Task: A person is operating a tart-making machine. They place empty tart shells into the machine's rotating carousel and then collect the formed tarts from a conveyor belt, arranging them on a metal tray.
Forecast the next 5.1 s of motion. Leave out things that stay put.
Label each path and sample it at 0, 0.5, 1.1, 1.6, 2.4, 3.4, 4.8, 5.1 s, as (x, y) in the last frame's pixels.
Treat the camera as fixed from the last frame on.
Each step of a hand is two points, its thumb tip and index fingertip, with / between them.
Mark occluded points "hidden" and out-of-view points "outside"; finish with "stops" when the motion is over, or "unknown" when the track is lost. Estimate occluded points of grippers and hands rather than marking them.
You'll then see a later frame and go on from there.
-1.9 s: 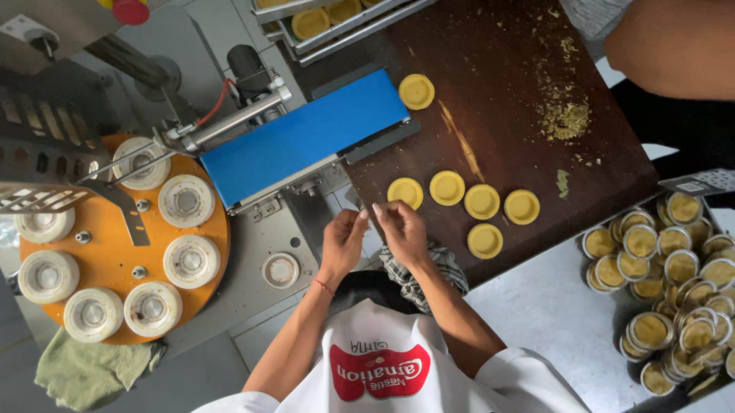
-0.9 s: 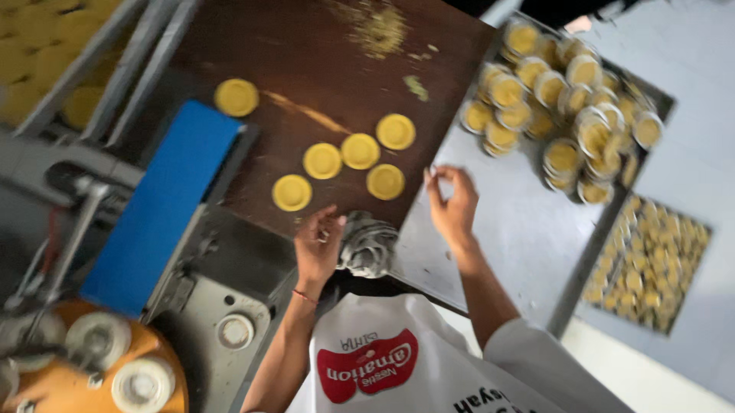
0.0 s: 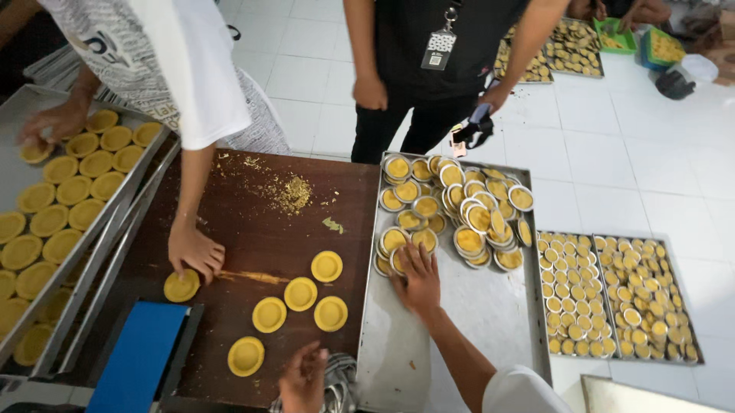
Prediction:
stack of dough-filled tart tins: (404, 262) (399, 303) (416, 361) (426, 359) outside outside hidden hidden
stack of dough-filled tart tins: (394, 241) (403, 278) (410, 276) stops
single dough-filled tart tin: (424, 241) (430, 293) (438, 302) stops
left hand: (324, 359)/(318, 349) (345, 382)/(344, 371) outside/(388, 402) (427, 396)/(405, 357) outside outside outside outside
right hand: (393, 278)/(399, 253) (388, 327)/(399, 291) (415, 403)/(404, 353) (424, 361)/(413, 339) outside outside (400, 376)/(427, 352) (429, 336)/(449, 287)

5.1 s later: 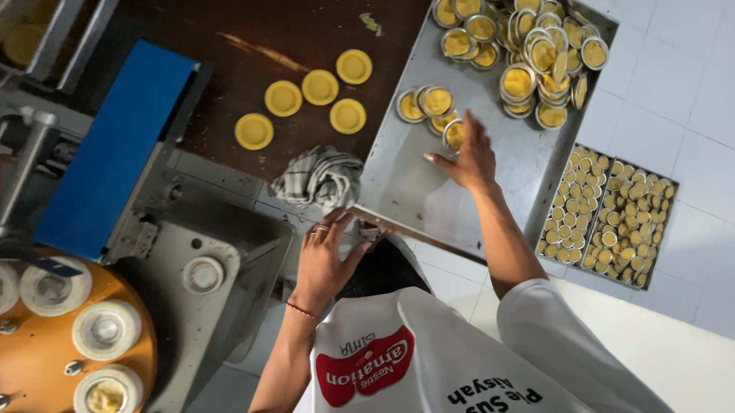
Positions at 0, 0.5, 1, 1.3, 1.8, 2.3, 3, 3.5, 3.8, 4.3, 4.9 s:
stack of dough-filled tart tins: (435, 101) (435, 101) (406, 105) (402, 113) (363, 160) (219, 319) (90, 352) (120, 362) (132, 342) hidden hidden
pressed yellow tart shell: hidden hidden hidden hidden hidden hidden (3, 268) (3, 268) (3, 268) (3, 268) (129, 127)
left hand: (370, 252)/(353, 221) (330, 250)/(324, 232) (334, 257)/(326, 241) (336, 252)/(326, 239) (324, 265)/(292, 241) (139, 404)/(114, 402) (117, 401)/(73, 404) (126, 382)/(86, 377) (126, 361)/(110, 359) (143, 331)/(101, 330) (105, 372)/(73, 385)
right hand: (431, 164)/(469, 118) (471, 125)/(477, 108) (411, 130)/(397, 93) (404, 138)/(398, 96) (370, 150)/(351, 149) (204, 311)/(199, 325) (80, 400)/(62, 367) (91, 365)/(94, 332) (127, 289)/(137, 301) (143, 222)/(134, 182) (93, 168)/(116, 109)

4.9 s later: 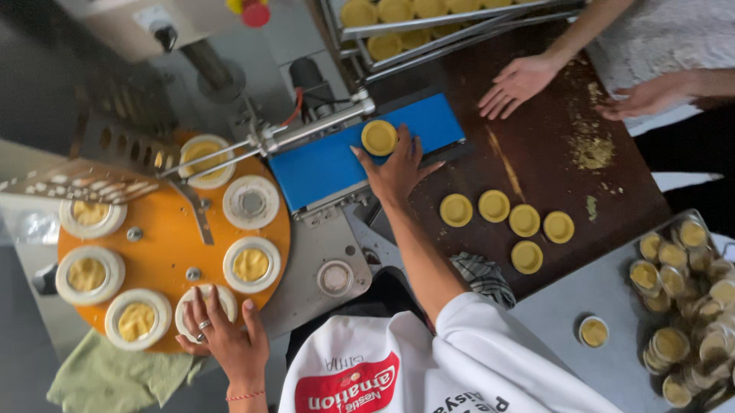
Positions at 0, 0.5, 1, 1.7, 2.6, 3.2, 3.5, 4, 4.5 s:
stack of dough-filled tart tins: hidden hidden (659, 275) (659, 275) (659, 275) (659, 275) (659, 275) (659, 275) (672, 283)
pressed yellow tart shell: (379, 138) (324, 255) (383, 303) (426, 309) (446, 300) (450, 280) (482, 245) stops
grey checkered cloth: (482, 279) (482, 279) (482, 279) (482, 279) (482, 279) (482, 279) (482, 279) (489, 301) (492, 298)
left hand: (249, 311)/(216, 297) (309, 272)/(314, 240) (377, 322)/(396, 295) (430, 317)/(446, 301) (413, 254)/(430, 239) (445, 225)/(453, 226) (473, 267)/(464, 252) (477, 321)/(468, 297) (480, 303)/(476, 281)
right hand: (356, 158)/(400, 134) (337, 295)/(362, 220) (445, 326)/(453, 275) (496, 310)/(472, 258) (506, 311)/(470, 268) (475, 265)/(459, 264) (489, 245)/(494, 249) (567, 315)/(624, 330) (645, 280)/(691, 280)

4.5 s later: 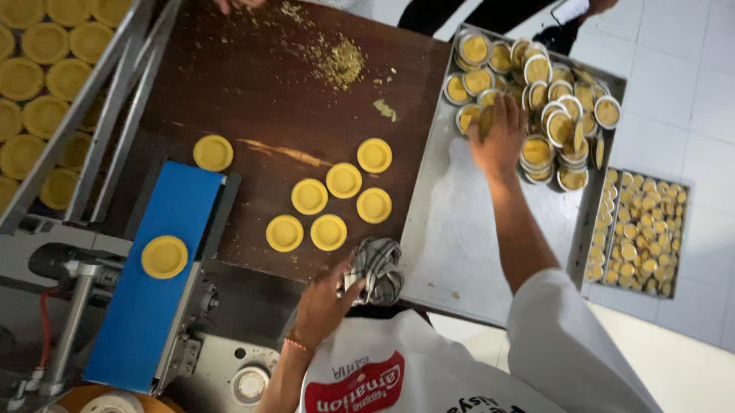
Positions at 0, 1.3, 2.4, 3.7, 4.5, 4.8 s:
stack of dough-filled tart tins: (483, 120) (439, 246) (239, 398) outside outside outside
grey checkered cloth: (373, 272) (371, 273) (384, 260) stops
left hand: (364, 290)/(353, 268) (348, 302)/(341, 281) outside/(214, 409) outside outside outside
right hand: (472, 129)/(498, 99) (439, 259)/(438, 224) (260, 352)/(247, 346) outside outside (179, 302)/(192, 245)

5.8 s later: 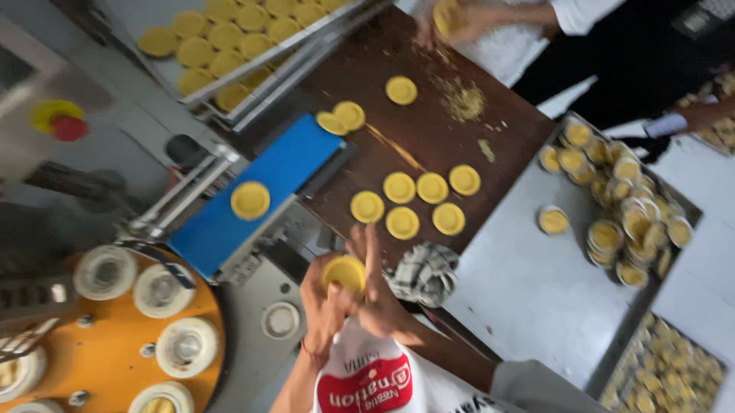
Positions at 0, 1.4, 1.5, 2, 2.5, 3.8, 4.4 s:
pressed yellow tart shell: (345, 278) (374, 285) (371, 277) (380, 282) (425, 171) (424, 148) (424, 148)
pressed yellow tart shell: (250, 201) (250, 201) (250, 201) (250, 201) (250, 201) (314, 245) (351, 264)
left hand: (328, 292)/(345, 266) (349, 274)/(383, 258) (335, 270)/(376, 251) (364, 269)/(386, 265) (351, 240)/(360, 233) (295, 253)/(305, 234) (310, 252)/(333, 225)
right hand: (348, 300)/(374, 235) (428, 232)/(393, 213) (425, 226)/(383, 212) (428, 227)/(393, 214) (413, 174)/(421, 166) (321, 278)/(325, 204) (385, 224)/(356, 209)

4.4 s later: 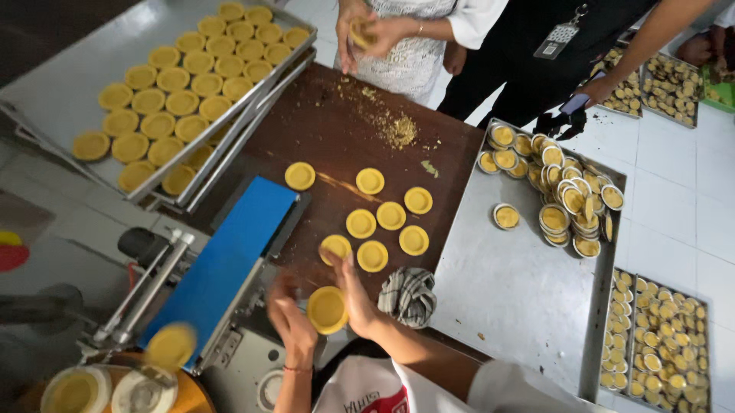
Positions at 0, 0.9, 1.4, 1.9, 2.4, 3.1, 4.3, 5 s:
pressed yellow tart shell: (327, 310) (362, 287) (366, 291) (364, 268) (360, 301) (368, 301) (429, 197) (430, 202)
left hand: (285, 309)/(303, 276) (312, 264)/(316, 247) (340, 289)/(363, 286) (295, 296)/(322, 258) (323, 292)/(355, 279) (339, 290)/(360, 278) (358, 285)/(360, 279) (326, 305)/(327, 314)
right hand: (352, 261)/(323, 254) (402, 253)/(368, 244) (406, 248)/(382, 229) (398, 253)/(361, 245) (400, 241)/(362, 228) (413, 253)/(370, 240) (417, 194)/(422, 190) (425, 199)/(419, 182)

